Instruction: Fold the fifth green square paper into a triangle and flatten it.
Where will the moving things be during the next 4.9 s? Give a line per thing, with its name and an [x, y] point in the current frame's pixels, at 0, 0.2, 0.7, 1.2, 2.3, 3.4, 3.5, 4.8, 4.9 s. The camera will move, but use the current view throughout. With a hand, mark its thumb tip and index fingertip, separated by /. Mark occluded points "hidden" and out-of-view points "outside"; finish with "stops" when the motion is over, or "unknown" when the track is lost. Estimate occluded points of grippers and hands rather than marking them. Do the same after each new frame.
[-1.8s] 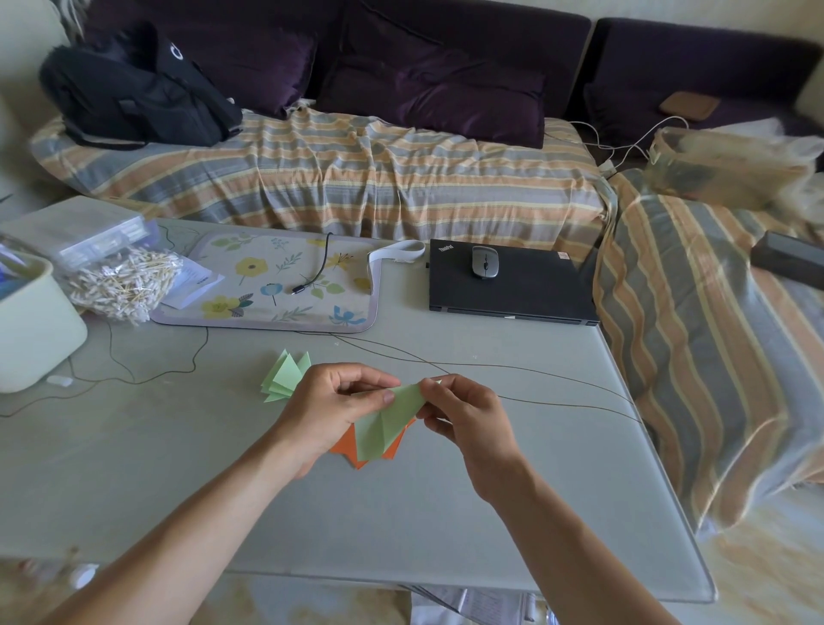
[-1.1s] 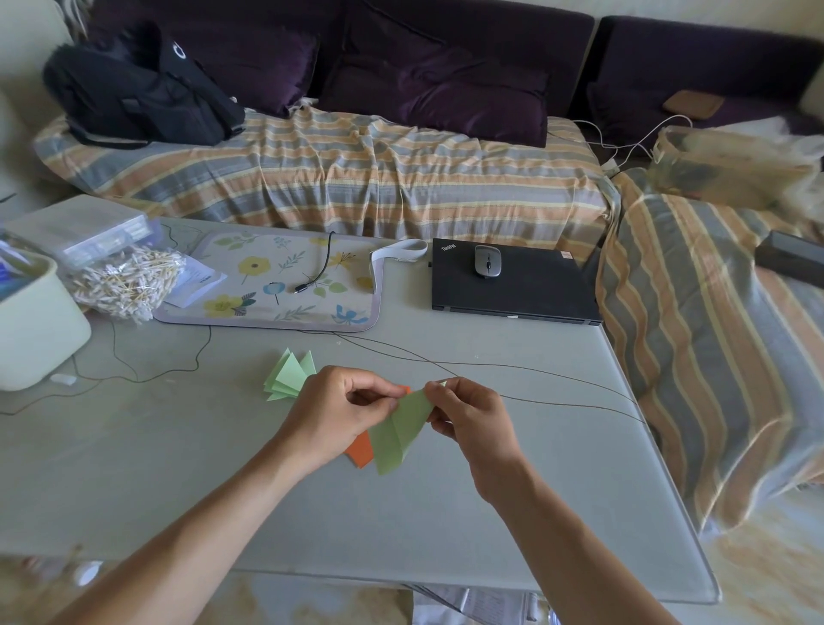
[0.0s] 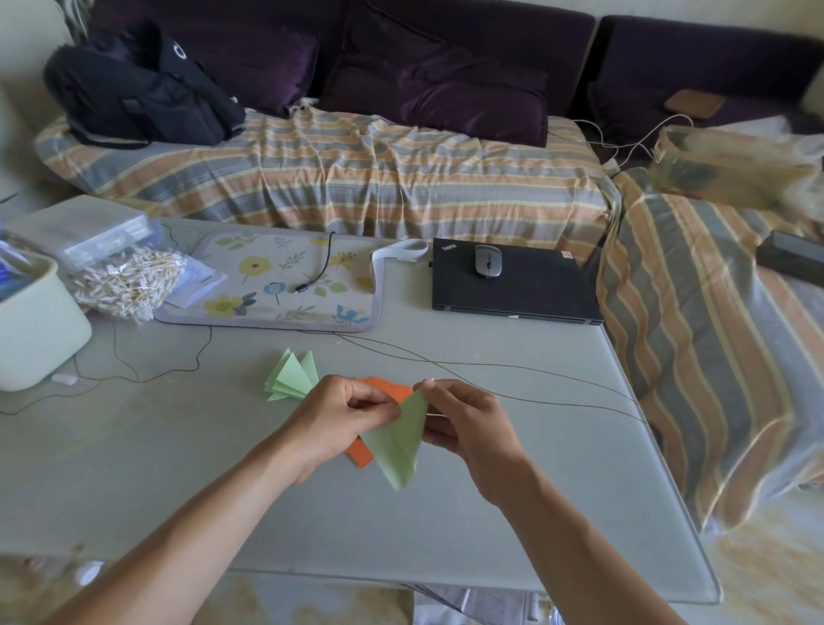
light green folded paper: [398, 439] [395, 436] [395, 432] [406, 419] [392, 438] [398, 424] [396, 420] [381, 419] [384, 424]
left hand: [401, 407]/[403, 413] [396, 407]/[400, 413] [396, 398]/[397, 409] [397, 402]/[406, 386] [406, 390]/[405, 393] [394, 391]/[393, 395] [391, 388]/[391, 390] [386, 387]/[386, 397] [389, 390]/[389, 400]
right hand: [425, 385]/[412, 397] [412, 398]/[411, 407] [406, 404]/[406, 411] [417, 401]/[411, 410] [400, 413]/[400, 425] [410, 405]/[407, 419] [410, 403]/[406, 415] [404, 418]/[408, 426] [404, 414]/[404, 424]

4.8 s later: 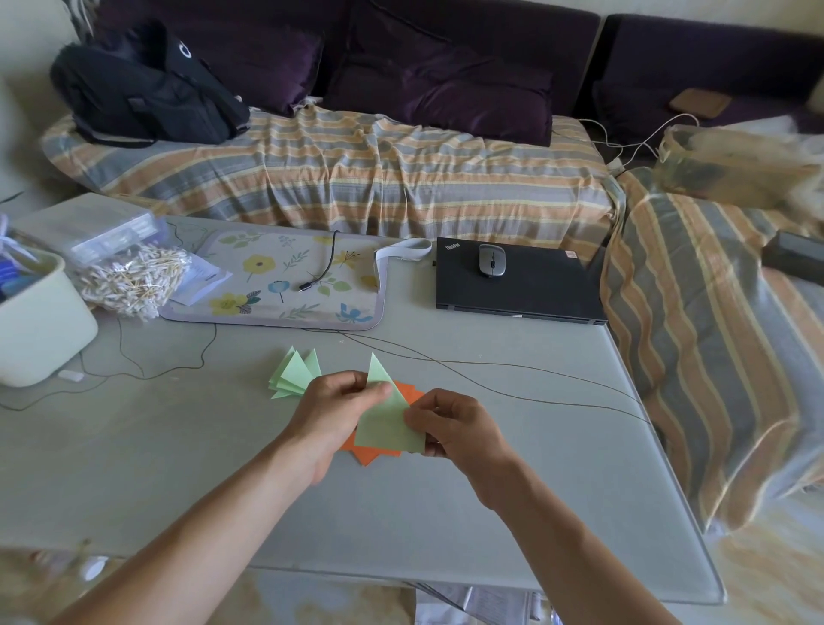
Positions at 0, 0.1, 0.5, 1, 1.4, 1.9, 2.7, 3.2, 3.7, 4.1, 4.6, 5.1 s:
light green folded paper: [385, 417] [388, 422] [393, 434] [406, 454] [400, 460] [384, 418] [411, 459] [398, 413] [398, 401] [400, 405] [403, 420] [399, 436]
left hand: [390, 385]/[390, 395] [393, 389]/[393, 398] [387, 379]/[386, 384] [402, 392]/[404, 399] [399, 396]/[398, 401] [350, 374]/[354, 379] [398, 434]/[396, 438] [379, 394]/[381, 397] [371, 387]/[371, 382] [380, 390]/[379, 380] [385, 385]/[386, 394] [393, 392]/[391, 392]
right hand: [407, 416]/[412, 424] [407, 413]/[408, 422] [403, 414]/[407, 423] [404, 403]/[405, 416] [402, 404]/[401, 419] [415, 402]/[413, 421] [404, 406]/[415, 406] [408, 421]/[410, 417] [419, 406]/[411, 393] [421, 404]/[403, 392] [430, 412]/[401, 405] [406, 409]/[404, 422]

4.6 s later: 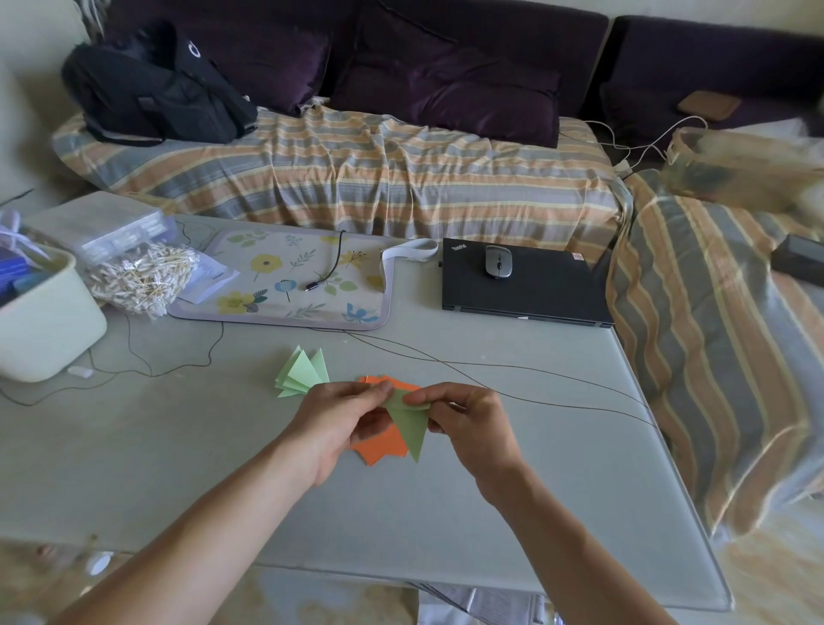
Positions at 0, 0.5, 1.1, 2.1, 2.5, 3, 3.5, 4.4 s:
light green folded paper: [409, 420] [405, 436] [413, 407] [407, 449] [408, 454] [377, 413] [408, 431] [408, 437]
left hand: [392, 385]/[393, 394] [400, 392]/[398, 392] [410, 424]/[404, 434] [405, 398]/[405, 404] [403, 399]/[407, 406] [359, 367]/[364, 374] [394, 394]/[384, 393] [404, 404]/[402, 407]
right hand: [436, 413]/[408, 406] [413, 409]/[411, 422] [421, 412]/[418, 421] [409, 409]/[415, 425] [409, 408]/[410, 423] [427, 415]/[421, 425] [420, 404]/[417, 420] [417, 407]/[414, 422]

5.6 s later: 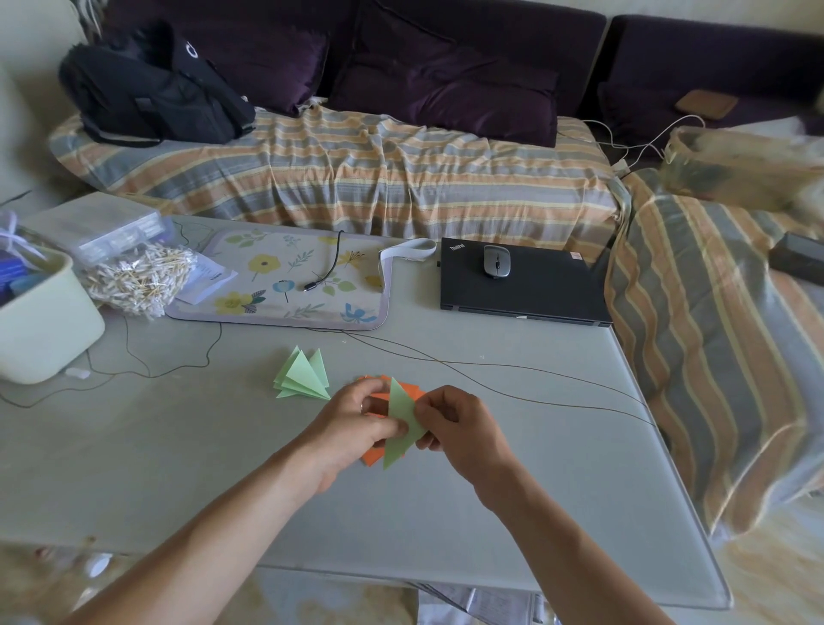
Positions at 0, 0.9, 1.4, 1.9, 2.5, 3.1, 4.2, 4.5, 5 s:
light green folded paper: [402, 423] [408, 450] [404, 441] [410, 440] [405, 461] [412, 459] [405, 429] [415, 435] [413, 417]
left hand: [401, 428]/[409, 400] [405, 448]/[418, 423] [410, 425]/[425, 421] [408, 444]/[399, 420] [405, 418]/[407, 426] [390, 408]/[402, 424] [383, 398]/[386, 396] [391, 412]/[390, 412] [392, 417]/[387, 417]
right hand: [422, 410]/[418, 418] [409, 410]/[404, 424] [417, 413]/[402, 424] [413, 409]/[411, 415] [415, 420]/[421, 423] [416, 419]/[411, 416] [421, 412]/[414, 420] [429, 413]/[420, 415] [429, 408]/[423, 410]

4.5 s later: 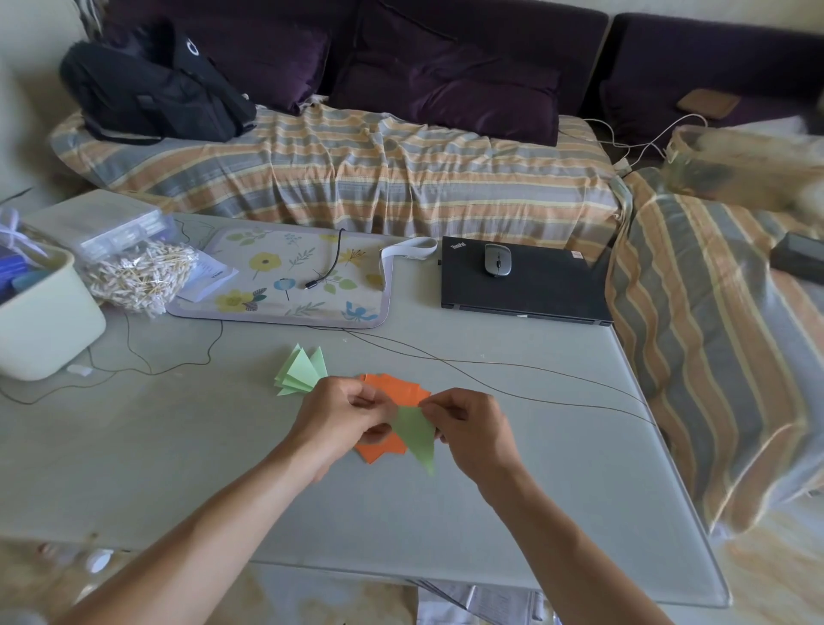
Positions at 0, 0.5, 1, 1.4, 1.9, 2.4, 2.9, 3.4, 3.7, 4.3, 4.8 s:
light green folded paper: [416, 433] [414, 415] [405, 426] [408, 437] [419, 428] [420, 438] [413, 444] [409, 447] [408, 438] [384, 444] [391, 441]
left hand: [392, 410]/[390, 410] [393, 415]/[388, 415] [396, 406]/[401, 412] [401, 410]/[407, 422] [399, 422]/[394, 438] [400, 417]/[395, 435] [401, 416]/[405, 424] [404, 416]/[398, 425] [399, 415]/[386, 419] [394, 396]/[382, 388] [402, 404]/[397, 399]
right hand: [430, 411]/[421, 413] [430, 406]/[424, 408] [426, 409]/[419, 410] [417, 409]/[415, 410] [427, 405]/[426, 412] [423, 409]/[423, 415] [421, 415]/[420, 424] [419, 416]/[421, 425] [424, 411]/[425, 420] [412, 437]/[409, 444] [409, 427]/[414, 432]

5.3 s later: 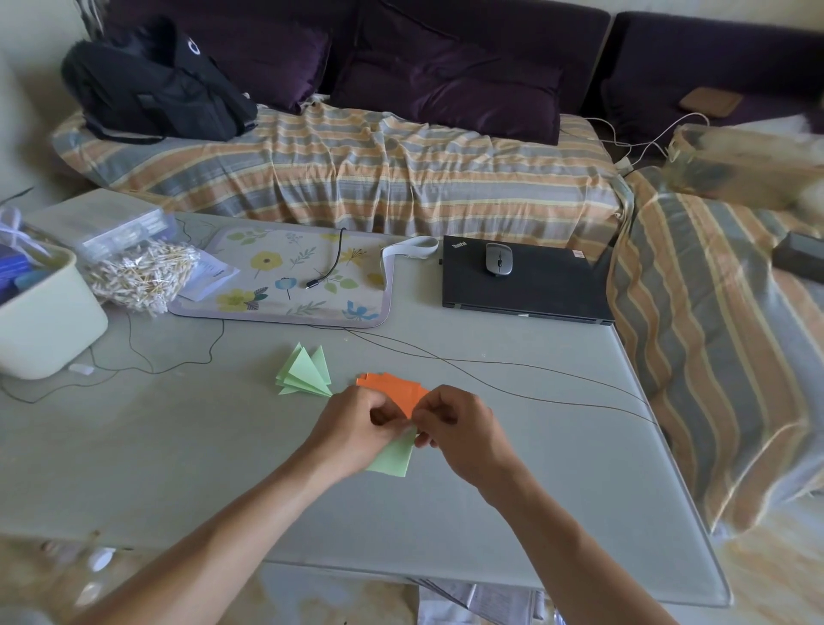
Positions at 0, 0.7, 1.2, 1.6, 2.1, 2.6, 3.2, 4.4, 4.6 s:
light green folded paper: [394, 454] [390, 456] [396, 444] [399, 441] [406, 440] [407, 440] [411, 446] [398, 424] [393, 402]
left hand: [408, 421]/[401, 429] [404, 427]/[400, 431] [395, 424]/[399, 430] [409, 422]/[396, 426] [407, 418]/[406, 425] [407, 421]/[396, 426] [391, 425]/[397, 430] [379, 402]/[376, 412] [387, 412]/[382, 433]

